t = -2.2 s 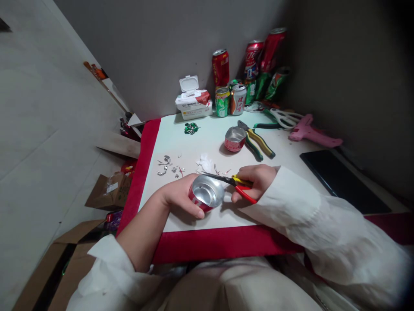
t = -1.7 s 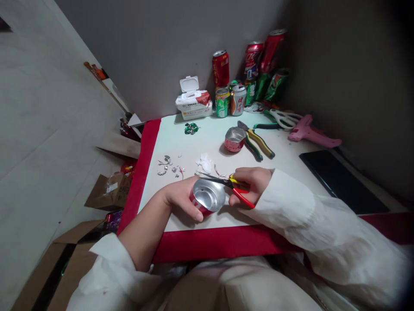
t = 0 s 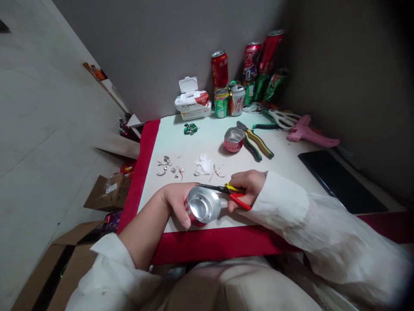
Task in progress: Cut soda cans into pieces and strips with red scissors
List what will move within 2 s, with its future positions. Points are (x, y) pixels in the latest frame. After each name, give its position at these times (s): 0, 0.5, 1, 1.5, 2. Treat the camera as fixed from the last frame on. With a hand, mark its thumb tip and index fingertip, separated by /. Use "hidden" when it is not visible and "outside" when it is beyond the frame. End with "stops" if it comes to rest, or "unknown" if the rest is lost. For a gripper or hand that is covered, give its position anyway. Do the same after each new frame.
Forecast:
red and yellow handled scissors: (228, 191) (228, 193) (227, 193) (235, 170) (232, 167)
red can bottom with shiny silver inside: (202, 206) (200, 209) (199, 209) (198, 198) (202, 194)
left hand: (180, 238)/(208, 217) (175, 240)/(205, 223) (170, 239)/(199, 222) (184, 222)/(213, 206) (187, 210)/(223, 199)
right hand: (220, 206)/(241, 197) (221, 210)/(242, 200) (221, 210)/(243, 200) (224, 180)/(240, 185) (220, 190)/(215, 175)

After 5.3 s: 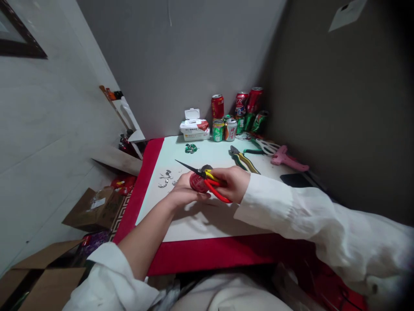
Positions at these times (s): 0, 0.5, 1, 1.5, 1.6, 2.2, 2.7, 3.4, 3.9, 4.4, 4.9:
red and yellow handled scissors: (206, 176) (206, 181) (244, 152) (222, 174) (220, 177) (216, 181) (211, 179) (213, 178) (226, 170) (216, 178) (211, 184)
red cola can top section with dull grey inside: (199, 180) (200, 178) (198, 172) (213, 186) (211, 189) (215, 198) (215, 198) (216, 197) (208, 181) (213, 194) (212, 200)
right hand: (212, 190)/(214, 188) (211, 189)/(215, 189) (224, 158)/(229, 158) (217, 182)/(221, 185) (217, 186)/(220, 187) (215, 190)/(219, 190) (215, 186)/(217, 187) (213, 187)/(217, 188) (214, 177)/(220, 178) (217, 186)/(221, 188) (215, 188)/(218, 190)

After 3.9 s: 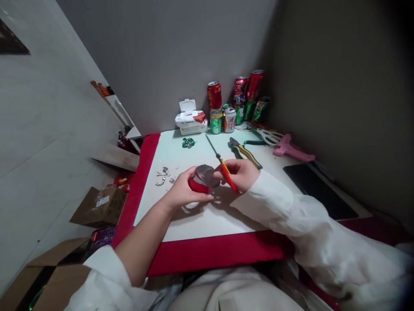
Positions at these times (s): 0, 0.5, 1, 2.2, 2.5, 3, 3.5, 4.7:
red and yellow handled scissors: (223, 166) (213, 175) (208, 182) (227, 169) (224, 165) (224, 166) (220, 171) hidden
red cola can top section with dull grey inside: (204, 180) (209, 193) (208, 201) (201, 185) (197, 172) (202, 177) (205, 201) (188, 168)
left hand: (214, 200)/(208, 173) (212, 216)/(217, 192) (206, 222)/(215, 212) (203, 207)/(208, 192) (208, 185)/(198, 168) (213, 195)/(209, 173) (197, 222)/(216, 205) (201, 179)/(190, 160)
right hand: (210, 175)/(218, 174) (215, 183)/(219, 185) (212, 186)/(215, 188) (216, 177)/(216, 174) (209, 178)/(212, 169) (208, 182)/(210, 168) (212, 189)/(212, 182) unknown

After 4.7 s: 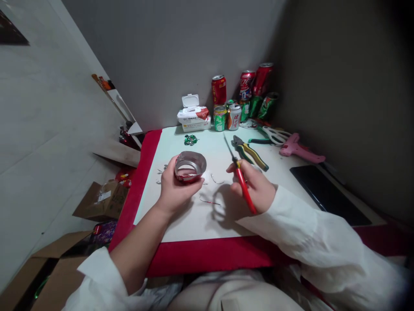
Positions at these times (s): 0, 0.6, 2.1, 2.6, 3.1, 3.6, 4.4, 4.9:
red and yellow handled scissors: hidden (227, 178) (230, 176) (232, 177) (232, 179) (236, 180) (234, 180) (236, 183)
red cola can top section with dull grey inside: (190, 168) (197, 175) (201, 176) (203, 177) (202, 178) (203, 180) stops
left hand: (203, 180)/(191, 159) (207, 186)/(194, 162) (211, 187)/(197, 164) (216, 190)/(201, 164) (213, 190)/(200, 164) (214, 195)/(203, 167) (214, 196)/(204, 168) (212, 196)/(208, 172)

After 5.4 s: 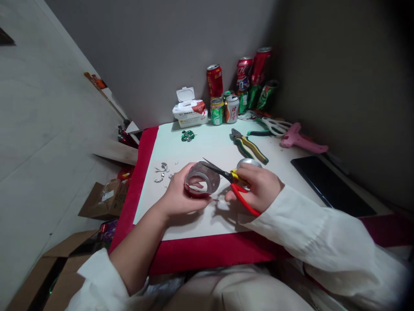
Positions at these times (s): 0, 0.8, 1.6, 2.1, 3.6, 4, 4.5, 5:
red cola can top section with dull grey inside: (201, 181) (198, 182) (201, 182) (202, 182) (202, 188) (202, 191) (203, 195) hidden
left hand: (210, 198)/(207, 174) (205, 202)/(205, 175) (208, 202)/(206, 172) (211, 202)/(207, 172) (207, 215)/(209, 192) (205, 221)/(210, 199) (204, 228)/(213, 206) unknown
right hand: (221, 188)/(241, 189) (221, 196)/(236, 186) (221, 194)/(236, 185) (222, 192)/(236, 186) (223, 195)/(241, 191) (226, 194)/(244, 192) (222, 200)/(238, 191) (223, 198)/(242, 195)

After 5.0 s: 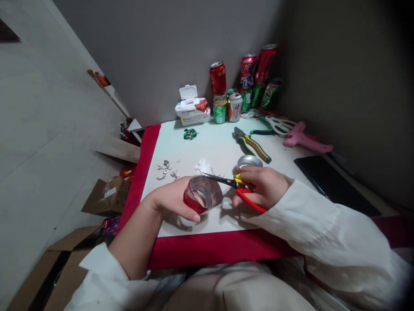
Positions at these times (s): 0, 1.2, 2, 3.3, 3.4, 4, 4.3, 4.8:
red and yellow handled scissors: (235, 183) (235, 172) (239, 174) (240, 176) (240, 176) (238, 176) stops
red cola can top section with dull grey inside: hidden (203, 173) (201, 172) (206, 177) (206, 177) (207, 179) (207, 180) (209, 185)
right hand: (227, 196)/(245, 193) (221, 185)/(239, 179) (224, 188)/(244, 183) (230, 182)/(247, 184) (230, 181)/(248, 185) (226, 188)/(240, 183) (229, 185)/(247, 187) (226, 190)/(241, 186)

